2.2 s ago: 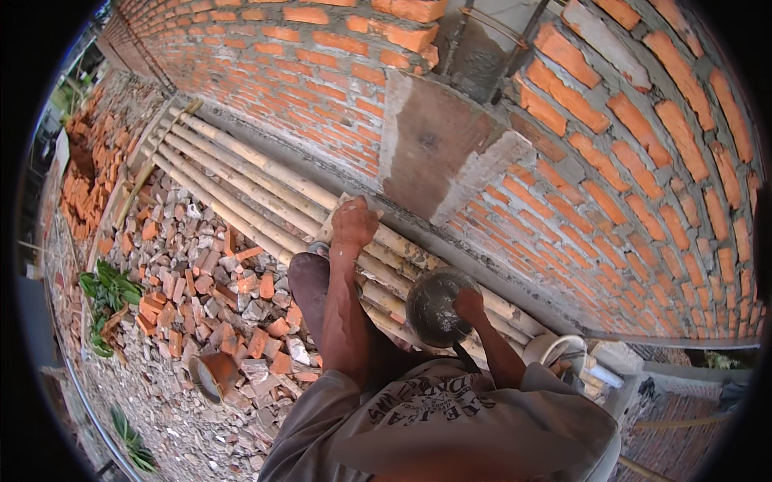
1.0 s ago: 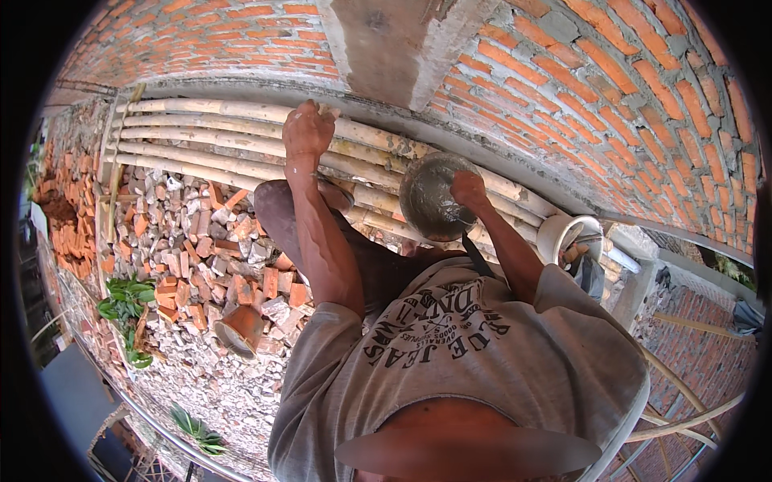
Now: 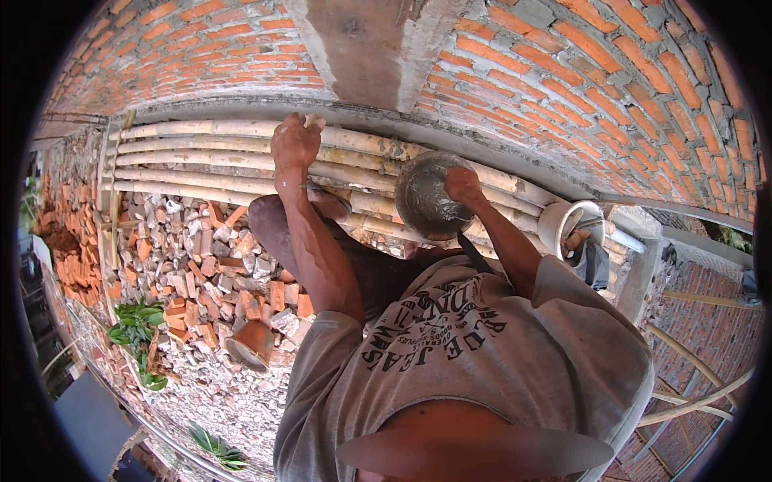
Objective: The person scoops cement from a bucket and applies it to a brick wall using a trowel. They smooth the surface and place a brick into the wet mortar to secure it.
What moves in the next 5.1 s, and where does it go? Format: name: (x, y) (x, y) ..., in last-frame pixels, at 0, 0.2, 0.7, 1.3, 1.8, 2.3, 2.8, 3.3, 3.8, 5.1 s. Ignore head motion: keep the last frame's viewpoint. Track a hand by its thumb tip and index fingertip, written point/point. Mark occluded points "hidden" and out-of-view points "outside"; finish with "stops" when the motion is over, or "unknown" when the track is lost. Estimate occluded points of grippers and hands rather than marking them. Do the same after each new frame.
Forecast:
wooden-handled steel trowel: hidden hidden hidden hidden hidden hidden hidden (452, 181) (472, 175) (483, 217)
left hand: (320, 122)/(302, 120) (318, 123)/(301, 122) (318, 121)/(302, 119) (321, 145)/(307, 141) (333, 144)/(321, 143) (334, 138)/(321, 134) (272, 127)/(255, 130) (346, 340)/(348, 348) (338, 333)/(340, 336) (293, 299)/(273, 297)
right hand: (452, 184)/(452, 180) (451, 182)/(452, 181) (451, 185)/(451, 183) (435, 181)/(434, 180) (435, 181)/(435, 178) (441, 176)/(442, 174) (447, 174)/(452, 173) (451, 169)/(459, 166) (473, 163)/(483, 159) (490, 210)/(495, 222)

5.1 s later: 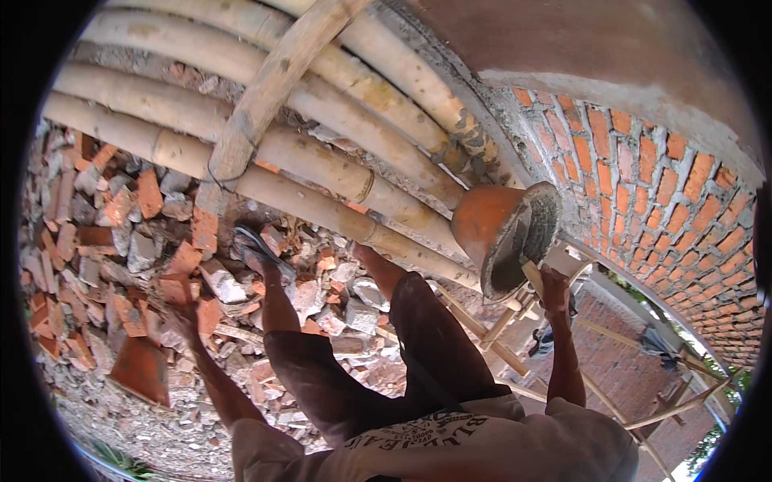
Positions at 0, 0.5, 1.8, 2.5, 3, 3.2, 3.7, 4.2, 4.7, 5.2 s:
wooden-handled steel trowel: (528, 268) (519, 260) (525, 264) (529, 258) (581, 204) (566, 155) (537, 98) (531, 90) (544, 106) (573, 240)
red brick piece: (176, 290) (441, 101) (496, 69) (497, 68) (504, 69) (496, 66) (484, 66) (481, 63) (482, 71) (506, 80)
left hand: (188, 300)/(160, 299) (432, 148)/(377, 106) (472, 80)/(465, 36) (481, 80)/(457, 23) (487, 90)/(462, 49) (479, 86)/(455, 49) (466, 83)/(448, 53) (460, 74)/(444, 48) (471, 81)/(447, 43) (409, 154)/(381, 151)
right hand: (545, 266)/(540, 278) (532, 257)/(532, 266) (533, 265)/(535, 271) (525, 277)/(524, 273) (581, 265)/(587, 249) (566, 189)/(568, 173) (538, 138)/(542, 125) (530, 134)/(532, 126) (545, 152)/(544, 141) (555, 285)/(555, 284)

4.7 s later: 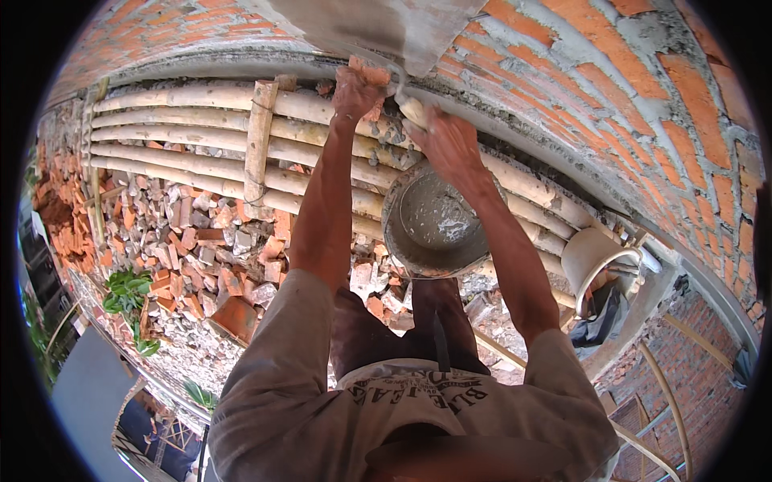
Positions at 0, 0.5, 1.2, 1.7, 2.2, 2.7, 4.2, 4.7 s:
wooden-handled steel trowel: (399, 92) (553, 215) (499, 223) (508, 230) (460, 181) (500, 214) (511, 205) (529, 216)
left hand: (389, 89)/(361, 69) (327, 170)/(315, 171) (140, 379)/(124, 337) (105, 226)/(126, 169) (144, 164)/(163, 147) (153, 171)/(165, 141) (164, 155)/(172, 130) (166, 152)/(171, 130)
right hand: (416, 131)/(432, 117) (527, 271)/(537, 270) (495, 268)/(503, 261) (520, 269)/(530, 258) (470, 230)/(482, 221) (518, 226)/(525, 215) (535, 256)/(541, 246) (525, 268)/(533, 264)

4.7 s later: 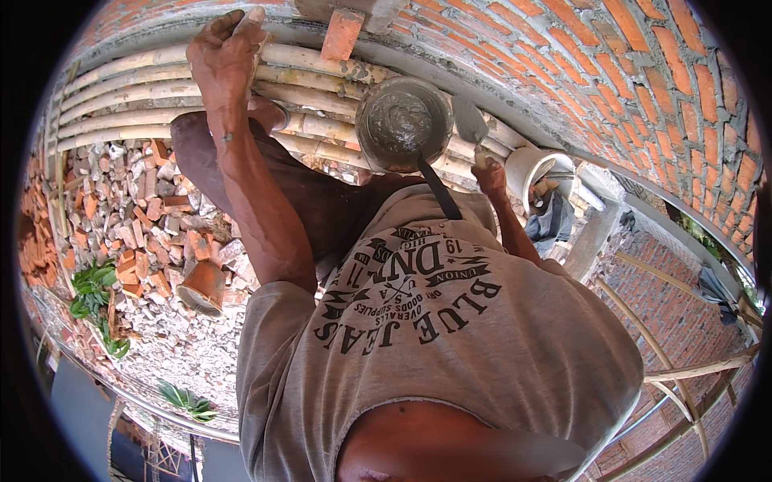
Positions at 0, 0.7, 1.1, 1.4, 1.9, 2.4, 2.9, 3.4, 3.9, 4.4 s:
wooden-handled steel trowel: (470, 128) (467, 149) (459, 142) (452, 127) stops
left hand: (256, 14)/(239, 17) (261, 18)/(243, 23) (260, 39)/(244, 35) (268, 34)/(252, 35) (270, 21)/(253, 23) (277, 11)/(259, 13) (283, 13)/(263, 14) (283, 7)/(266, 10) (290, 9)/(272, 10) (292, 8)/(272, 10)
right hand: (473, 169)/(480, 167) (450, 193)/(454, 189) (448, 182)/(454, 185) (446, 172)/(453, 173) (449, 168)/(456, 166) (454, 166)/(462, 164) stops

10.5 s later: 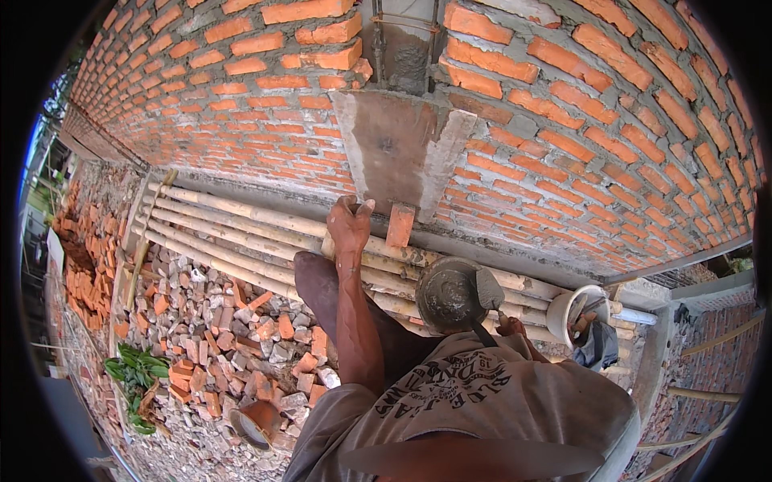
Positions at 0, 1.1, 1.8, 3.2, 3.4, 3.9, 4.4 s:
right hand: (499, 330)/(505, 324) (497, 330)/(504, 323) (498, 330)/(505, 322) (492, 314)/(500, 304) (490, 309)/(498, 298) (494, 301)/(499, 287) (496, 302)/(498, 286)

